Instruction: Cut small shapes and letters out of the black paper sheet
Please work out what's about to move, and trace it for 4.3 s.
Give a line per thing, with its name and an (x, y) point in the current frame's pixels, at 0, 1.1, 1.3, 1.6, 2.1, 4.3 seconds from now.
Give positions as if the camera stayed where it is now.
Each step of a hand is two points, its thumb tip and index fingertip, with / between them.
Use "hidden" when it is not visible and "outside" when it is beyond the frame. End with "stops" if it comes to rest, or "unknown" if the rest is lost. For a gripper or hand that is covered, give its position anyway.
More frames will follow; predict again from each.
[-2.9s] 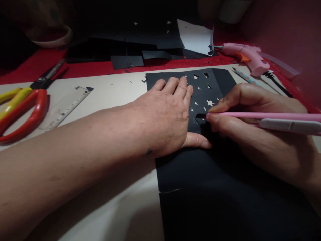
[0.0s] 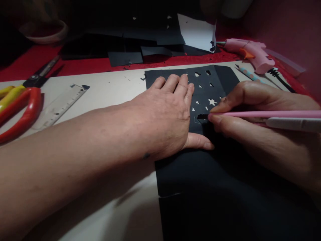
black paper sheet with cutouts: (221, 164) (220, 165) (220, 165) (219, 165) (219, 165) (189, 131)
left hand: (214, 141)/(193, 83) (211, 141)/(191, 83) (208, 141)/(192, 82) (210, 140)/(192, 84) (213, 141)/(192, 84) (193, 138)/(160, 117)
right hand: (212, 113)/(216, 116) (216, 118)/(223, 124) (216, 116)/(224, 123) (224, 114)/(224, 117) (216, 121)/(226, 128) (230, 92)/(251, 96)

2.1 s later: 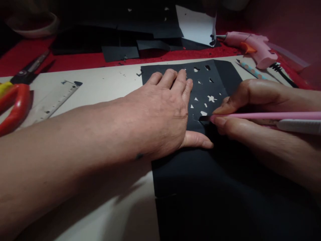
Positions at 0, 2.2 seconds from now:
black paper sheet with cutouts: (218, 163) (187, 129)
left hand: (212, 139)/(191, 80) (191, 136)/(158, 115)
right hand: (216, 119)/(226, 126) (231, 88)/(254, 91)

